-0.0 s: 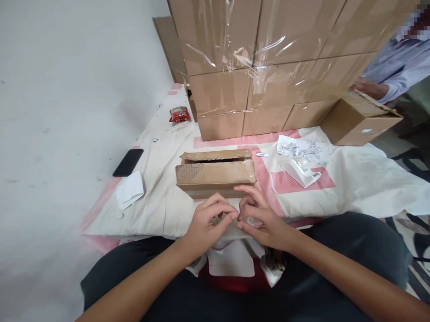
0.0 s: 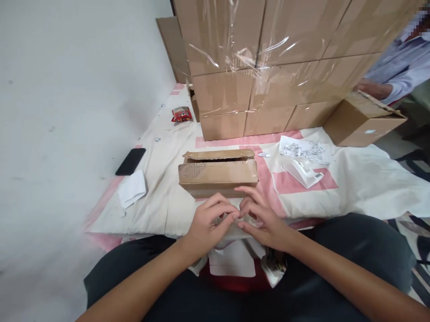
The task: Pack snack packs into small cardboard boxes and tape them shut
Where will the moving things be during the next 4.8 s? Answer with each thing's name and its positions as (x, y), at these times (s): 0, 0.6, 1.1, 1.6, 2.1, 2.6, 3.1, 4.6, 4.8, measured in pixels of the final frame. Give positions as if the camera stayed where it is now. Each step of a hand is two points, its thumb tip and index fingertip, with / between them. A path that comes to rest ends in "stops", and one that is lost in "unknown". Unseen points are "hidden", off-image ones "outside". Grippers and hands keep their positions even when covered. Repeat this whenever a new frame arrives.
white sheet of stickers: (304, 150) (304, 150) (304, 150) (304, 150) (304, 150) (304, 150) (298, 150) (306, 153) (312, 156)
strip of clear tape: (240, 215) (184, 174) (210, 163) (213, 163) hidden hidden hidden hidden hidden
left hand: (236, 213)/(239, 215) (179, 162)/(182, 172) (211, 160)/(208, 166) (216, 168)/(214, 165) (215, 159)/(216, 153) (217, 161)/(215, 153) (214, 162)/(212, 154) stops
right hand: (237, 223)/(237, 218) (232, 179)/(229, 161) (231, 180)/(228, 162) (230, 181)/(227, 162) (231, 180)/(227, 164) (272, 150)/(264, 144) (310, 153)/(305, 151) (329, 166)/(322, 166) (336, 162)/(328, 161)

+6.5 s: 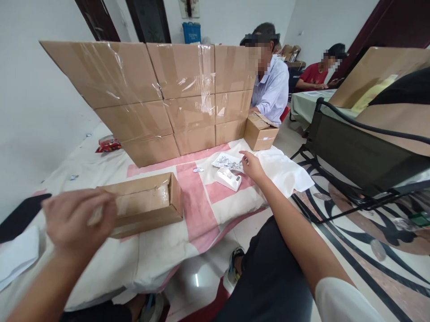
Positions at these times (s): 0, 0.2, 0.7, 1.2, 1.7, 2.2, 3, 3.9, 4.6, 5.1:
white sheet of stickers: (228, 162) (228, 161) (234, 162) (243, 165) stops
small white sticker: hidden hidden hidden hidden hidden (258, 157) (275, 158) (271, 156) stops
left hand: (117, 204)/(117, 201) (197, 207)/(203, 205) (236, 166)/(239, 166) (237, 166)/(236, 170) (241, 169)/(240, 169) (251, 173)/(245, 169) (237, 166)/(241, 163) (239, 169)/(239, 168) (242, 166)/(240, 162) (240, 160)/(245, 158)
right hand: (245, 161)/(238, 153) (243, 161)/(237, 153) (248, 164)/(240, 156) (262, 161)/(258, 152) (261, 162)/(259, 152) (260, 161)/(258, 153) (278, 157)/(277, 154) (272, 158)/(271, 155) stops

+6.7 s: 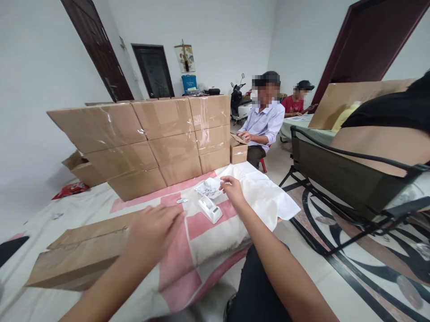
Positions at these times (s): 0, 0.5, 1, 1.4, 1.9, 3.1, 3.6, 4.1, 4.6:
small cardboard box with glossy tape patches: (84, 255) (100, 251) (110, 249) (112, 246) (113, 245) (114, 245) (101, 242) (245, 161) (239, 156)
small white sticker: (221, 182) (184, 201) (162, 222) (154, 228) (151, 235) hidden hidden hidden (238, 163)
right hand: (222, 182)/(221, 180) (179, 201)/(185, 198) (158, 225)/(162, 223) (150, 233)/(156, 227) (154, 233)/(153, 232) (142, 258)/(147, 223) (150, 245)/(162, 208) (239, 170)/(262, 167) (210, 178)/(213, 174)

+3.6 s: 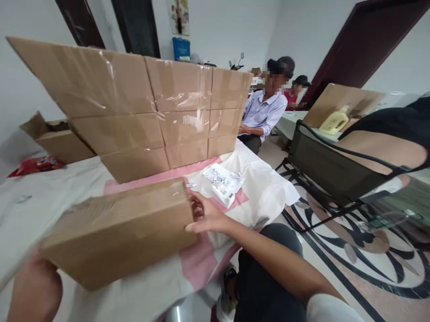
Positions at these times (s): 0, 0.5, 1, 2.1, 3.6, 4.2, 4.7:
small cardboard box with glossy tape patches: (121, 233) (256, 150) (248, 144) stops
small cardboard box with worn flaps: (59, 141) (59, 141) (59, 141) (17, 131) (141, 195) (136, 203) (143, 206)
red snack pack: (36, 165) (36, 165) (36, 165) (23, 163) (154, 242) (143, 243) (165, 263)
right hand: (184, 233)/(183, 194) (250, 159)/(271, 157) (224, 165)/(225, 160) (17, 156)/(41, 153) (179, 226)/(179, 223) (138, 264)/(131, 242) (166, 254)/(162, 248)

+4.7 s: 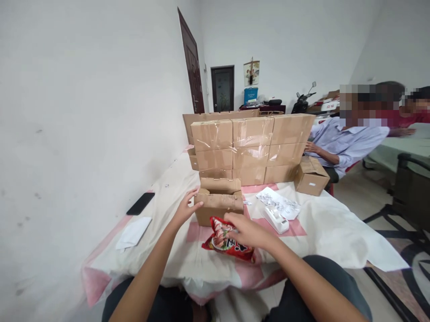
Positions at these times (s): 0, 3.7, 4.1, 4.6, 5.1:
small cardboard box with worn flaps: (220, 202) (202, 200) (207, 208) (213, 217) (210, 222)
red snack pack: (228, 240) (204, 201) (211, 210) (218, 221) (213, 227)
left hand: (202, 201)/(199, 194) (184, 215)/(179, 235) (163, 220)/(180, 235) (179, 229)/(176, 242) (187, 219)/(195, 214)

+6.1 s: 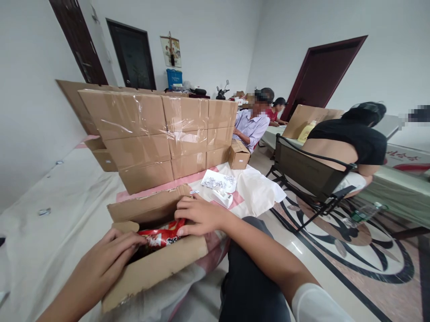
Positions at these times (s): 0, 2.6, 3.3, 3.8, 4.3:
small cardboard box with worn flaps: (156, 246) (160, 232) (160, 230) (163, 228) (155, 232)
left hand: (134, 248)/(147, 242) (131, 237)/(142, 232) stops
right hand: (174, 238)/(179, 224) (188, 210)/(178, 193) (221, 185)/(223, 187) (222, 185)/(225, 190) (220, 185)/(225, 191)

